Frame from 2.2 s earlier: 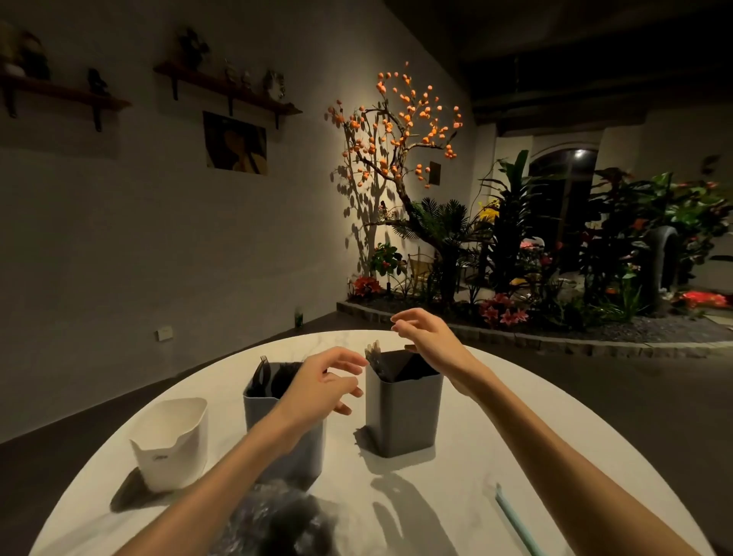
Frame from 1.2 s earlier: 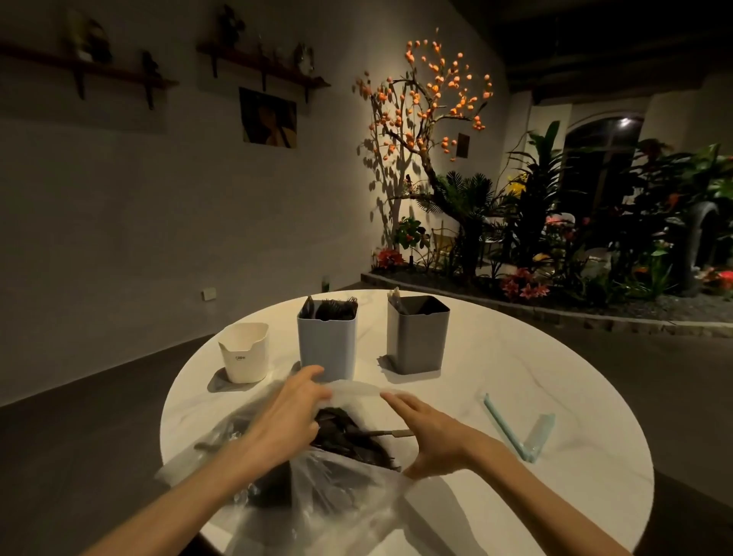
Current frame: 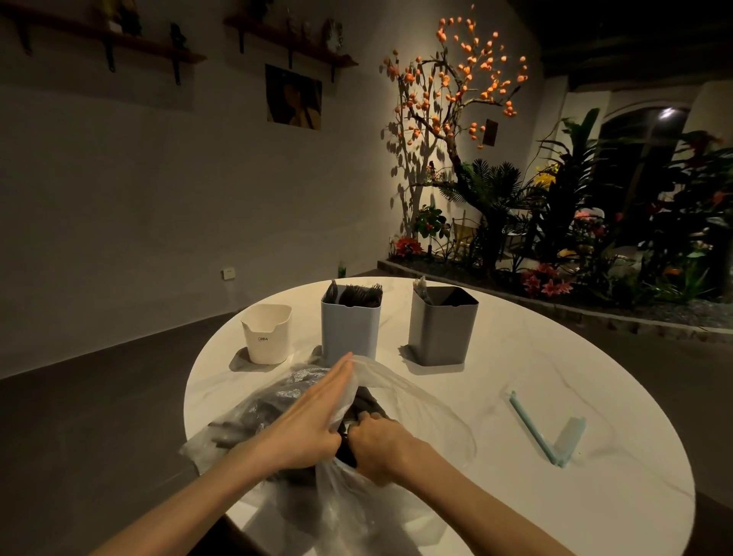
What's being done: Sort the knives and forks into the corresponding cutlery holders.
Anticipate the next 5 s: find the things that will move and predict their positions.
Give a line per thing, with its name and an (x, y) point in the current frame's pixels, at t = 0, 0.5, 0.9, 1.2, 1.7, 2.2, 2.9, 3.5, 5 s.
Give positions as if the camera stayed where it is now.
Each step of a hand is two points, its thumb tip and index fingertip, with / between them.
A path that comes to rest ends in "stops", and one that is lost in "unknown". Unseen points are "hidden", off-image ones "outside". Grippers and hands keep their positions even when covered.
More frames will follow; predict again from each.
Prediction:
clear plastic bag of cutlery: (321, 464) (320, 456) (341, 442) (365, 432) (365, 432) (350, 415) (359, 390) stops
bunch of dark plastic cutlery with knives: (357, 418) (372, 404) (468, 374) (492, 385) (484, 334) (408, 271) (440, 349) (437, 374) (443, 384)
left hand: (336, 428)/(351, 350) (328, 396)/(346, 342) (380, 326)/(388, 335) (508, 382)/(500, 325) (507, 347)/(490, 345) (436, 271)/(419, 282) (457, 367)/(462, 365) (457, 371)/(460, 382) (466, 387)/(467, 396)
right hand: (347, 447)/(358, 439) (409, 405)/(399, 392) (510, 374)/(490, 368) (536, 384)/(514, 371) (538, 308)/(511, 258) (401, 403)/(389, 381) (428, 346)/(437, 331) (465, 346)/(451, 346) (558, 350)/(537, 353)

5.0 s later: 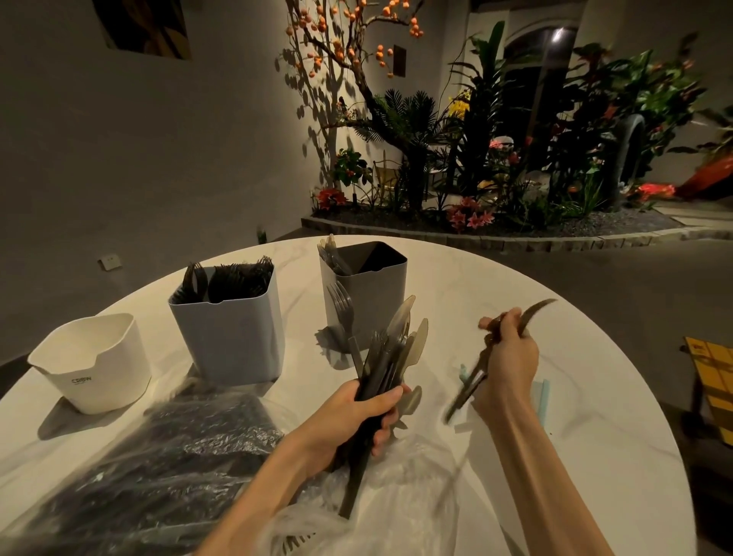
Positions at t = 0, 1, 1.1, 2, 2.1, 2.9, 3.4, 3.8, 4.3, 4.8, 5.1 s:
bunch of dark plastic cutlery with knives: (372, 395) (371, 365) (371, 365) (380, 376) (380, 377) (380, 353) (379, 359) (378, 363) (369, 358) (367, 360) (359, 357)
bunch of dark plastic forks: (495, 350) (433, 347) (435, 348) (438, 348) (441, 349) (445, 334) (436, 345) (433, 345) (424, 352) (384, 342) (464, 311)
left hand: (405, 390)/(409, 395) (391, 368)/(401, 371) (389, 366)/(404, 374) (399, 377)/(411, 396) (391, 366)/(408, 388) (393, 362)/(392, 357) (392, 373)/(386, 385) (396, 377)/(403, 373) (383, 368)/(395, 384) (379, 359)/(392, 369) (371, 362)/(371, 365)
right hand: (515, 309)/(490, 317) (390, 321)/(390, 317) (391, 323)/(392, 328) (397, 325)/(397, 326) (399, 323)/(400, 331) (403, 311)/(395, 315) (392, 323)/(393, 335) (384, 329)/(389, 339) (379, 321)/(386, 322) (348, 338)/(359, 359) (458, 286)/(443, 306)

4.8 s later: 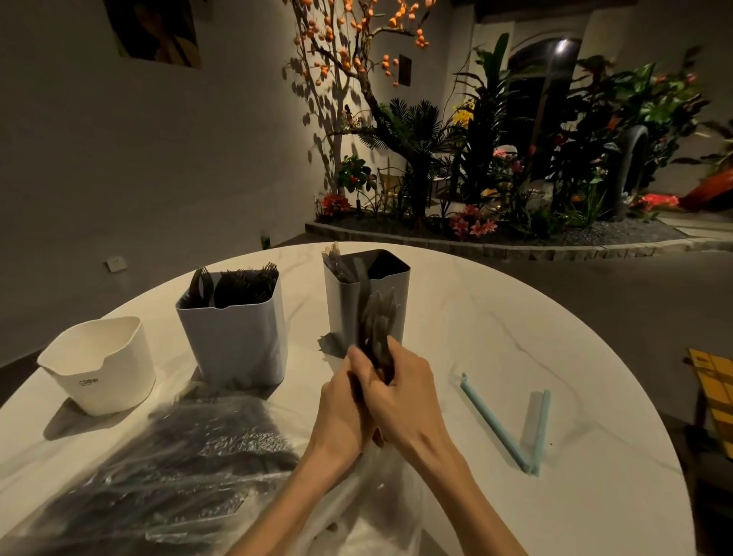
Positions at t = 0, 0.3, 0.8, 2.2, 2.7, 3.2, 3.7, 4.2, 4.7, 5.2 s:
bunch of dark plastic cutlery with knives: (369, 367) (361, 365) (351, 362) (349, 369) (334, 369) (304, 329) (140, 291) (148, 296) (135, 303) (152, 300)
bunch of dark plastic forks: (386, 350) (465, 321) (431, 354) (417, 370) (433, 360) (418, 303) (229, 221) (217, 259) (223, 288) (223, 288)
left hand: (381, 366)/(394, 377) (373, 369)/(373, 373) (363, 363)/(370, 369) (375, 360)/(369, 383) (375, 356)/(358, 392) (348, 317)/(329, 350) (183, 287)/(166, 311) (186, 288)/(181, 311) (178, 298)/(160, 325) (203, 303)/(181, 334)
right hand: (351, 345)/(361, 366) (460, 295)/(445, 316) (420, 323)/(396, 344) (370, 348)/(385, 367) (395, 328)/(402, 364) (375, 281)/(395, 306) (194, 182)/(225, 216) (171, 228)/(201, 215) (175, 235)/(180, 232) (152, 202)/(150, 208)

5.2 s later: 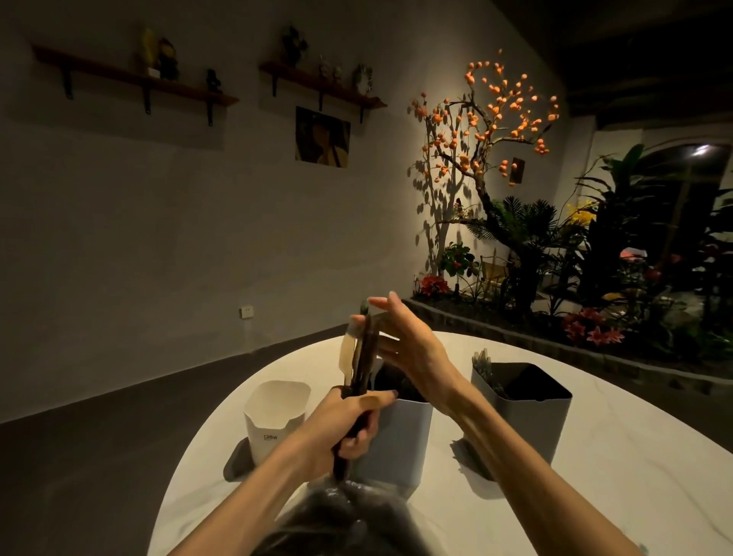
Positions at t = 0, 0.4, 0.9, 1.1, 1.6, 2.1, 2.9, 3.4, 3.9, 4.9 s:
clear plastic bag of cutlery: (344, 525) (344, 525) (344, 525) (344, 525) (344, 525) (344, 525) outside outside outside outside
bunch of dark plastic cutlery with knives: (355, 387) (429, 392) (592, 312) (559, 356) (531, 389) (531, 389) hidden hidden hidden hidden
left hand: (388, 396)/(374, 424) (475, 403)/(470, 427) (495, 347)/(496, 329) (489, 365)/(492, 344) (470, 375)/(478, 359) outside/(534, 473) outside outside/(359, 466) outside/(354, 450) (411, 515)/(417, 442)
right hand: (379, 309)/(364, 308) (437, 325)/(411, 309) (577, 218)/(593, 269) (535, 280)/(544, 319) (509, 329)/(499, 331) (561, 456)/(543, 462) outside outside outside/(384, 550) outside

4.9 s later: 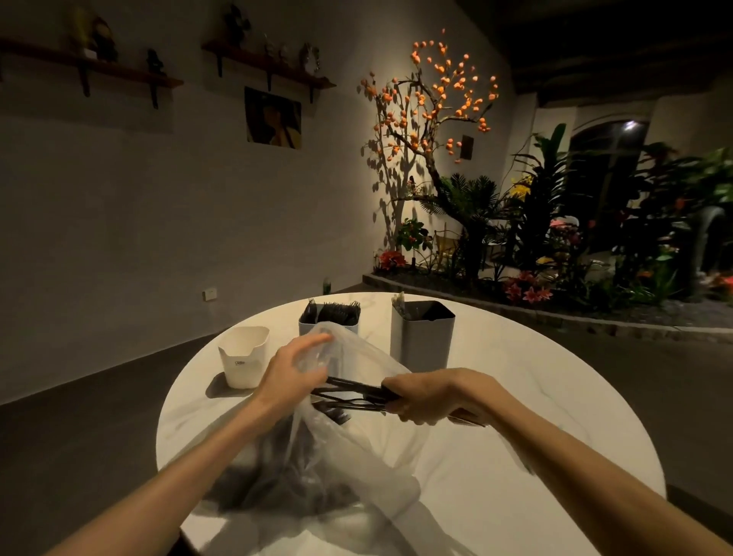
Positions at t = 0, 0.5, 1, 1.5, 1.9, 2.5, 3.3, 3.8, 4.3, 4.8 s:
clear plastic bag of cutlery: (304, 453) (346, 453) (320, 417) stops
bunch of dark plastic knives and forks: (395, 399) (523, 387) (474, 391) (439, 365) (407, 320) (394, 316) (383, 354) (418, 374) (430, 391) (436, 403)
small bunch of dark plastic forks: hidden hidden hidden hidden hidden hidden (448, 360) (471, 360) (491, 366) (486, 366)
left hand: (330, 370)/(336, 334) (382, 352)/(377, 353) (433, 391)/(434, 360) (434, 387)/(436, 386) (431, 330)/(429, 341) (417, 301)/(426, 312) (409, 346)/(415, 350) (446, 384)/(442, 397) (452, 407)/(439, 411) (456, 426)/(445, 426)
right hand: (391, 405)/(392, 412) (519, 392)/(510, 400) (462, 392)/(456, 398) (429, 367)/(428, 377) (444, 254)/(445, 251) (403, 354)/(397, 375) (441, 357)/(424, 366) (445, 348)/(440, 353) (457, 350)/(468, 350) (460, 358)/(466, 361)

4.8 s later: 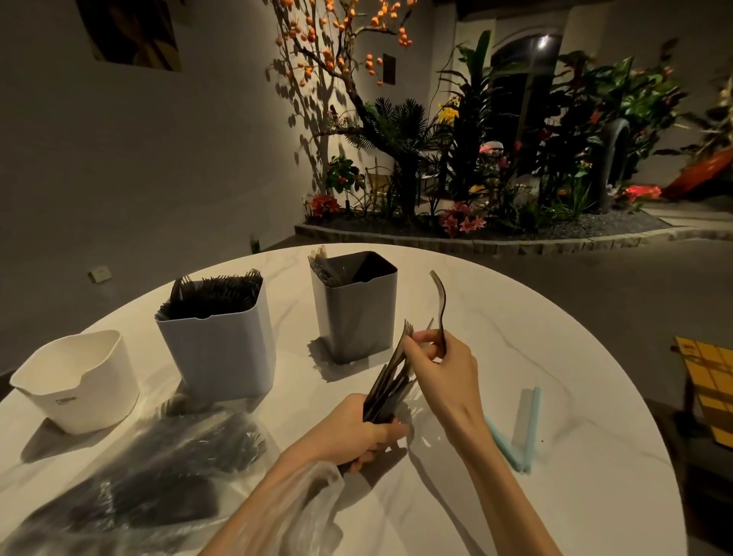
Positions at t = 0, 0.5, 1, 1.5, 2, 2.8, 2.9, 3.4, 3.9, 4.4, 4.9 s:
bunch of dark plastic knives and forks: (380, 401) (383, 408) (383, 410) (346, 386) (319, 321) (321, 326) (339, 332) (366, 360) (377, 374) stops
small bunch of dark plastic forks: (441, 338) (502, 339) (462, 368) (498, 353) (433, 348) (435, 363) (440, 363) (446, 357) (455, 354) (443, 355) (436, 358)
left hand: (410, 427)/(396, 430) (408, 432)/(394, 433) (411, 435)/(396, 433) (381, 374)/(373, 384) (334, 296)/(345, 304) (348, 317)/(362, 321) (365, 324)/(379, 343) (400, 365)/(392, 395) (386, 345)/(411, 362) (377, 338)/(392, 353) (390, 374)/(398, 374)
right hand: (406, 332)/(414, 335) (514, 327)/(504, 325) (420, 336)/(425, 344) (492, 304)/(477, 321) (426, 314)/(406, 342) (386, 335)/(384, 350) (392, 329)/(388, 347) (404, 325)/(402, 333) (426, 320)/(418, 335) (403, 326)/(402, 334) (387, 337)/(390, 332)

